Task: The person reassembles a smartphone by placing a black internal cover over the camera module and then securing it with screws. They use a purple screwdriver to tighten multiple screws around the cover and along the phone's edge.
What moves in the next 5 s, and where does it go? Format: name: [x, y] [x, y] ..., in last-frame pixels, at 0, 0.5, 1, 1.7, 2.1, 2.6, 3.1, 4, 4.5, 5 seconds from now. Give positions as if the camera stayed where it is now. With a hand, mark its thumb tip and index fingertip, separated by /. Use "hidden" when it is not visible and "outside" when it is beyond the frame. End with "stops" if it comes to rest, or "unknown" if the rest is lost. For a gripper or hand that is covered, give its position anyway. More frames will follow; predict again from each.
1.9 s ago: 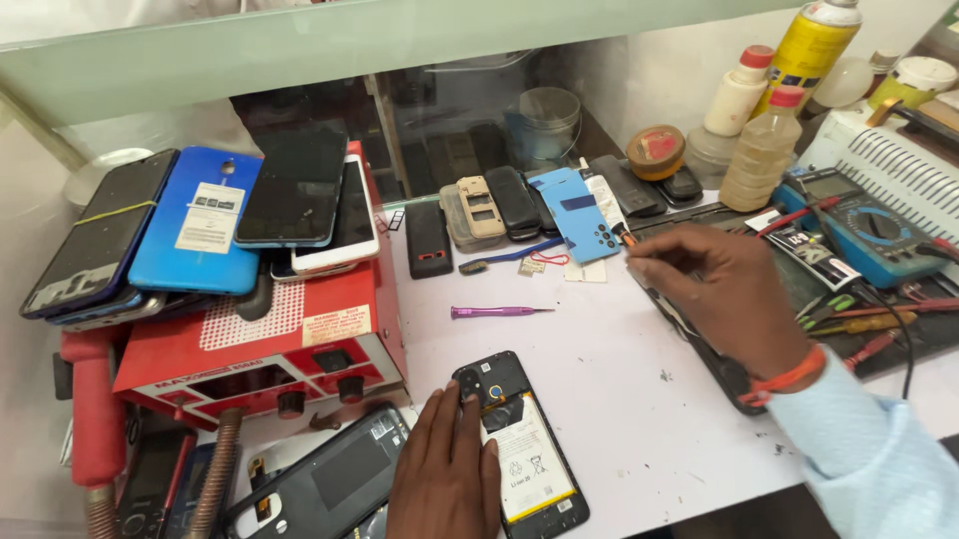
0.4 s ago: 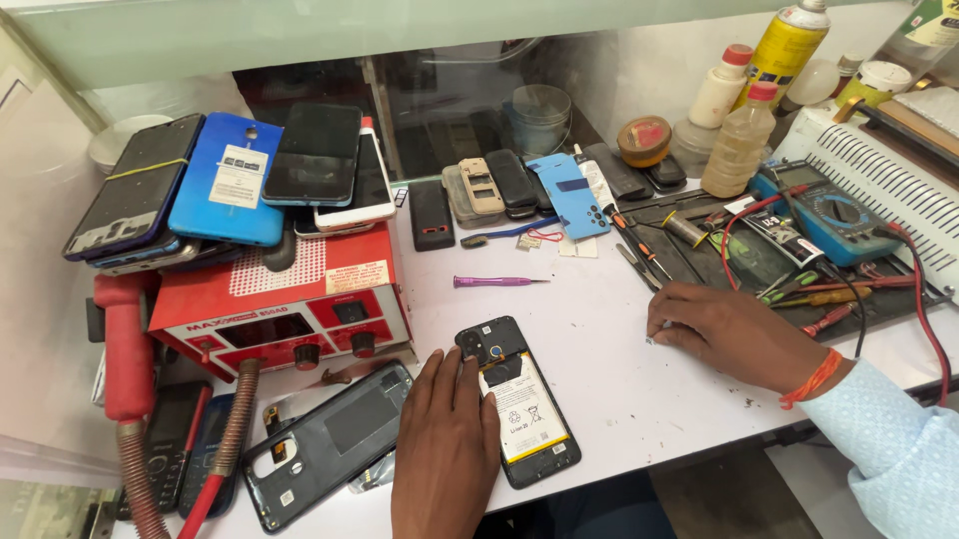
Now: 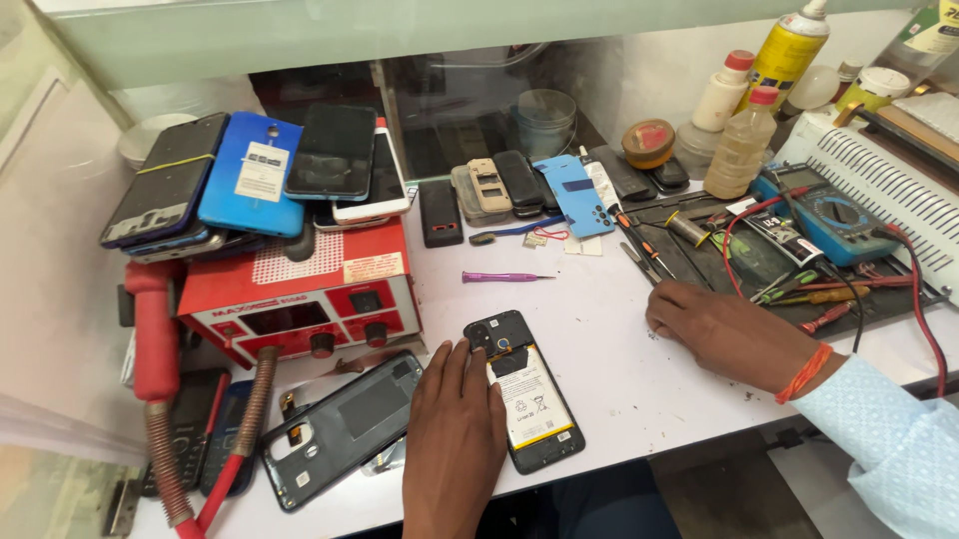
left hand: [494, 390]/[475, 354] [496, 392]/[477, 355] [520, 413]/[490, 374] [534, 391]/[526, 398] [530, 393]/[522, 396] [535, 395]/[524, 396] [544, 399]/[527, 395] [543, 390]/[527, 386] [548, 400]/[526, 388] [552, 404]/[522, 389]
right hand: [665, 333]/[656, 322] [535, 266]/[540, 268] [484, 314]/[491, 313] [505, 344]/[507, 336] [498, 341]/[505, 337] [494, 337]/[503, 338] [480, 336]/[493, 337] [494, 336]/[496, 336] [503, 334]/[495, 329] [485, 342]/[497, 345]

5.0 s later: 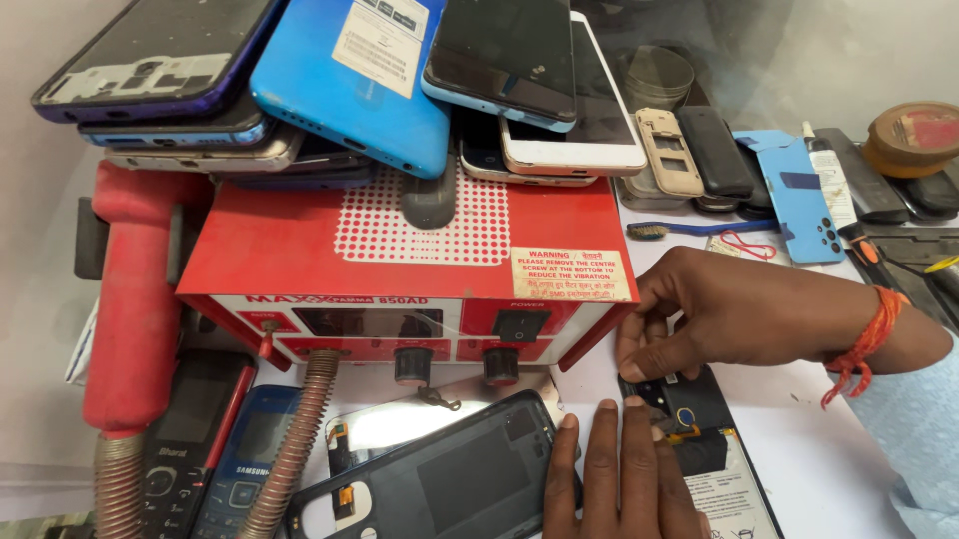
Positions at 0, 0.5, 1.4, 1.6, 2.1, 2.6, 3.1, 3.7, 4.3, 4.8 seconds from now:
right hand: [623, 380]/[635, 384] [632, 375]/[634, 376] [632, 373]/[632, 372] [630, 374]/[640, 372] [639, 368]/[643, 374] [633, 371]/[627, 370] stops

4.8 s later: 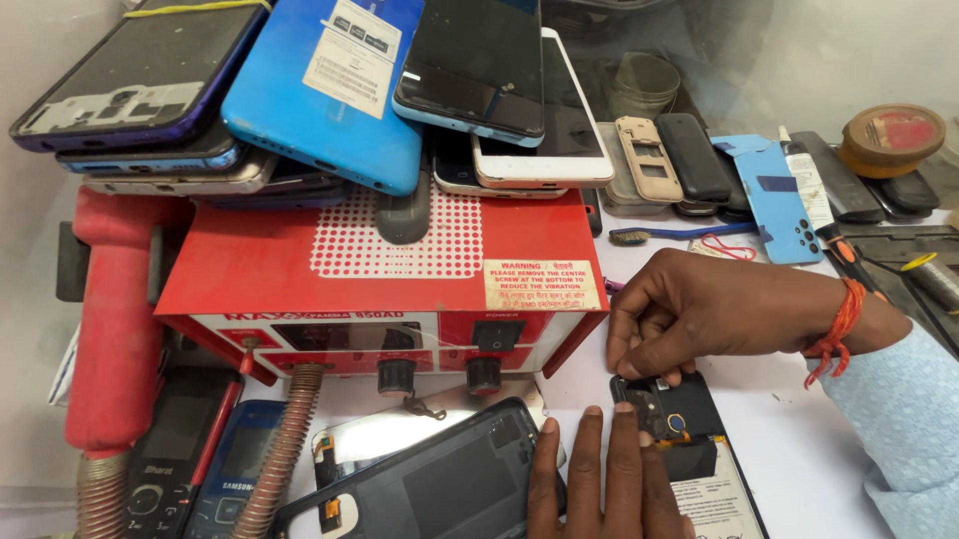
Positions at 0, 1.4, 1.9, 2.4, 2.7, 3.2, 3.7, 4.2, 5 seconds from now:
purple precision screwdriver: [614, 286] [614, 286] [646, 293] [638, 233] [647, 274] [624, 290] [623, 293] [635, 304] [619, 310]
left hand: [690, 499]/[632, 448] [662, 501]/[623, 440] [622, 491]/[594, 421] [612, 483]/[589, 410] [621, 485]/[594, 414] [622, 485]/[591, 410] [624, 485]/[593, 411] [621, 486]/[591, 410] [607, 465]/[593, 400]
right hand: [618, 377]/[618, 375] [666, 279]/[664, 282] [633, 319]/[625, 276] [653, 258]/[660, 238] [648, 279]/[637, 247] [621, 307]/[612, 283] [620, 310]/[608, 285] [618, 336]/[623, 297] [580, 349]/[633, 321]

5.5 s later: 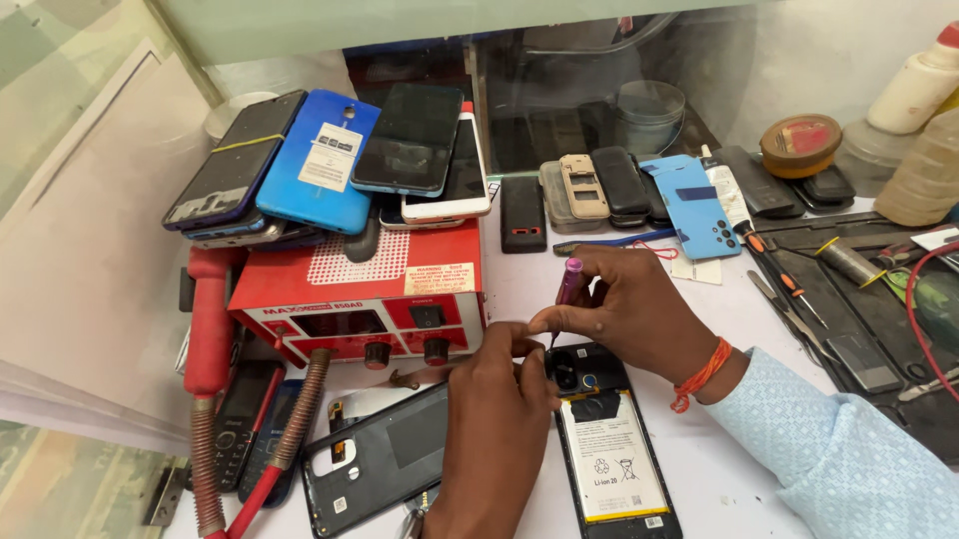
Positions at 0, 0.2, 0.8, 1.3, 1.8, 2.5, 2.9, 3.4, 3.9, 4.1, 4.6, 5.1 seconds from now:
purple precision screwdriver: [566, 295] [563, 300] [552, 304] [551, 305] [553, 310] [551, 313] [555, 310] [556, 315] [566, 309] [566, 318] [577, 303] [580, 316]
left hand: [534, 354]/[533, 330] [548, 353]/[545, 345] [551, 338]/[562, 343] [555, 345]/[560, 345] [559, 346]/[564, 340] [562, 347]/[567, 342] [563, 350]/[573, 360] [560, 344]/[565, 360] [591, 418]/[582, 406] [633, 496]/[619, 478] [640, 495]/[610, 482] [648, 489]/[610, 486]
right hand: [535, 324]/[572, 313] [530, 335]/[578, 316] [527, 346]/[555, 312] [549, 324]/[542, 321] [544, 336]/[568, 322] [553, 332]/[557, 320] [545, 334]/[519, 322] [541, 340]/[546, 329] [570, 313]/[559, 313] [569, 335]/[548, 319] [569, 326]/[575, 309] [562, 346]/[592, 332]

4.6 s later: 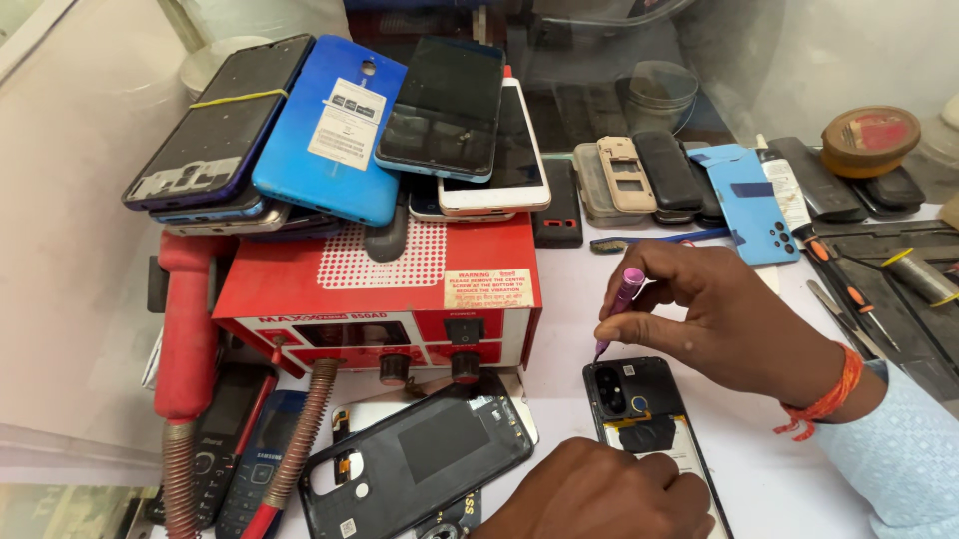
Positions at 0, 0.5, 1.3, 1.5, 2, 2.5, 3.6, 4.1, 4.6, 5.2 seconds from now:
purple precision screwdriver: [619, 308] [623, 323] [606, 318] [632, 313] [612, 311] [603, 327] [628, 314] [610, 324] [626, 321] [597, 328]
right hand: [609, 334]/[615, 314] [602, 358]/[636, 342] [610, 351]/[588, 331] [603, 352]/[616, 337] [603, 345]/[594, 346] [588, 369]/[592, 350] [606, 357]/[595, 342] [584, 364]/[578, 331] [576, 363]/[592, 353] [648, 303]/[613, 293]

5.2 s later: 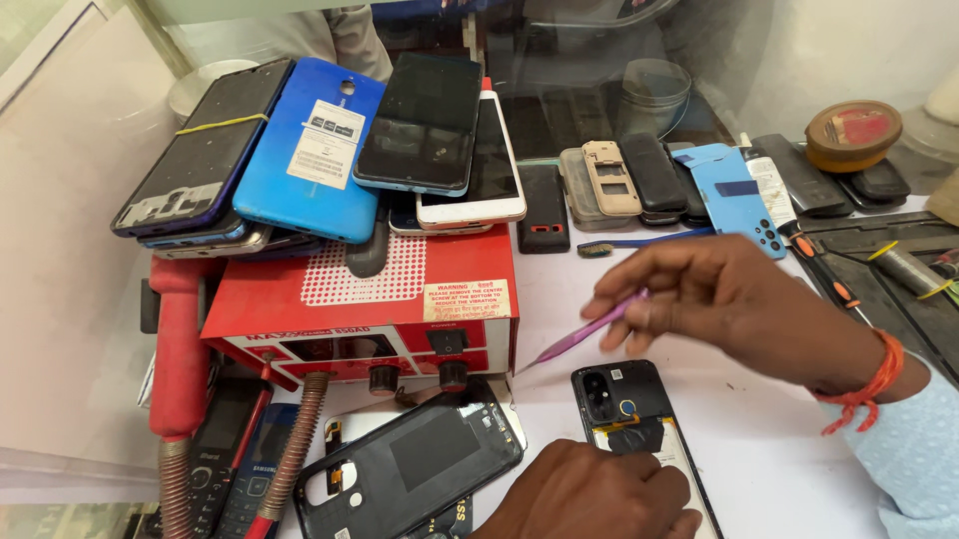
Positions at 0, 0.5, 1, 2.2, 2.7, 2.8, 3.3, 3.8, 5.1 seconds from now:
purple precision screwdriver: [584, 331] [727, 276] [870, 220] [849, 411] [739, 302] [701, 290] [700, 292] [700, 287] [735, 295]
left hand: [683, 518]/[637, 515] [689, 519]/[631, 518] [701, 386]/[675, 378] [618, 295]/[619, 295] [655, 294]/[650, 298] [651, 292]/[653, 298] [656, 291]/[661, 304] stops
right hand: [633, 305]/[600, 296] [792, 136]/[751, 157] [814, 256]/[818, 259] [844, 427]/[843, 398] [724, 316]/[735, 297] [683, 302]/[695, 282] [671, 299]/[681, 284] stops

